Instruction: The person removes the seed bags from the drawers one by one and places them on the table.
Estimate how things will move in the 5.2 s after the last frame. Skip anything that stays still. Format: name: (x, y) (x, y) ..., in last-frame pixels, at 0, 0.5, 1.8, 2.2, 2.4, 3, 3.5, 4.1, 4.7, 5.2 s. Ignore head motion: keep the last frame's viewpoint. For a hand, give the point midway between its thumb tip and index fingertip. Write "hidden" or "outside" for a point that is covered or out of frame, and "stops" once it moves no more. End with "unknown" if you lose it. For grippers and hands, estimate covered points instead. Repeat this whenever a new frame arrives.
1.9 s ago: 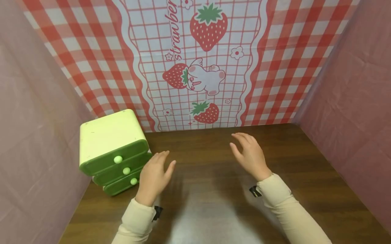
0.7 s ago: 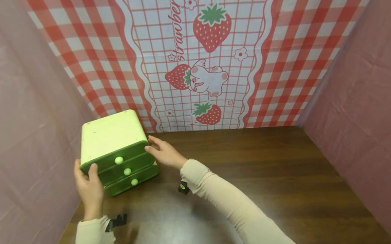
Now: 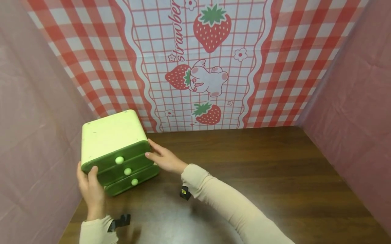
green three-drawer cabinet: (118, 151) (128, 149) (177, 140) (190, 140) (194, 139) (207, 138) (213, 138) stops
green drawer with round knob: (119, 160) (130, 157) (178, 149) (191, 148) (195, 148) (207, 147) (214, 147) stops
left hand: (92, 162) (105, 160) (155, 149) (167, 148) (172, 147) (184, 145) (190, 145) (188, 142) (186, 129) (190, 126)
right hand: (151, 145) (162, 145) (210, 143) (223, 144) (228, 144) (240, 145) (247, 145) (252, 144) (225, 154) (216, 149)

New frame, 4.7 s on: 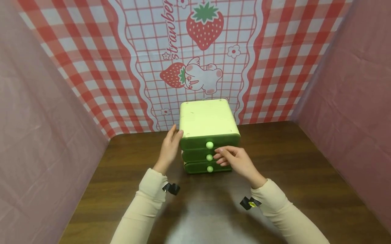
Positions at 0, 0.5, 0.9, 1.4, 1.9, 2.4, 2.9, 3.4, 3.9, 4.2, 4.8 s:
green drawer with round knob: (210, 144) (209, 143) (209, 143) (211, 149) (213, 157) (214, 163) stops
right hand: (220, 150) (212, 146) (210, 146) (212, 154) (214, 170) (216, 184) (217, 186) (229, 185) (239, 157) (228, 141) (217, 148)

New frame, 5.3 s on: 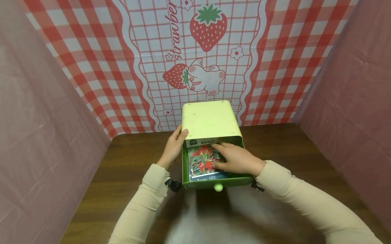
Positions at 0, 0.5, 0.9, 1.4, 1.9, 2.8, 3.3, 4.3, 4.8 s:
red flower seed packet: (206, 161) (204, 161) (204, 160) (203, 160) (203, 160) (209, 157) (218, 172) (254, 123) (259, 123)
right hand: (215, 155) (213, 154) (214, 150) (221, 143) (220, 151) (224, 150) (233, 162) (272, 121) (273, 122)

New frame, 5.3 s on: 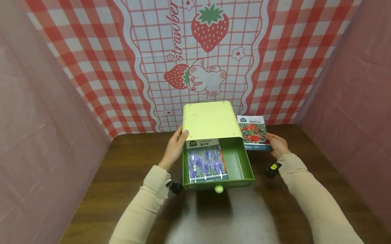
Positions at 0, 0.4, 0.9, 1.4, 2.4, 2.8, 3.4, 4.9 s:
red flower seed packet: (254, 133) (251, 139) (250, 144) stops
right hand: (266, 133) (262, 140) (259, 146) (258, 148) (260, 144) (256, 126) (233, 134) (211, 161)

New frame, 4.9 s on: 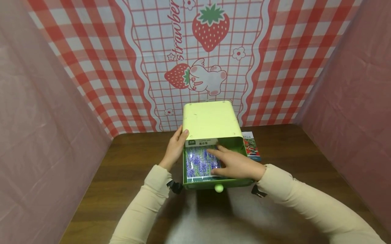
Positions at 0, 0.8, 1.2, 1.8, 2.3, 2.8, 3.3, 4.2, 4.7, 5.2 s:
lavender seed packet: (203, 161) (203, 161) (204, 161) (204, 160) (205, 159) (209, 156) (213, 159) (225, 164) (247, 133) (267, 121)
right hand: (212, 160) (218, 150) (222, 148) (221, 152) (222, 150) (226, 147) (230, 149) (244, 156) (267, 131) (286, 120)

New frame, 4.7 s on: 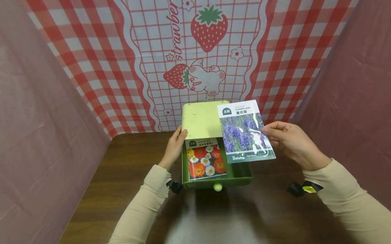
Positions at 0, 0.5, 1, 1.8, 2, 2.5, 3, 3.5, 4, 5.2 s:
lavender seed packet: (246, 132) (265, 121) (267, 126) (268, 142) (268, 144) (267, 146) stops
right hand: (265, 130) (284, 119) (285, 126) (286, 140) (285, 141) (283, 146) (282, 149) (282, 147) (277, 122) (218, 152)

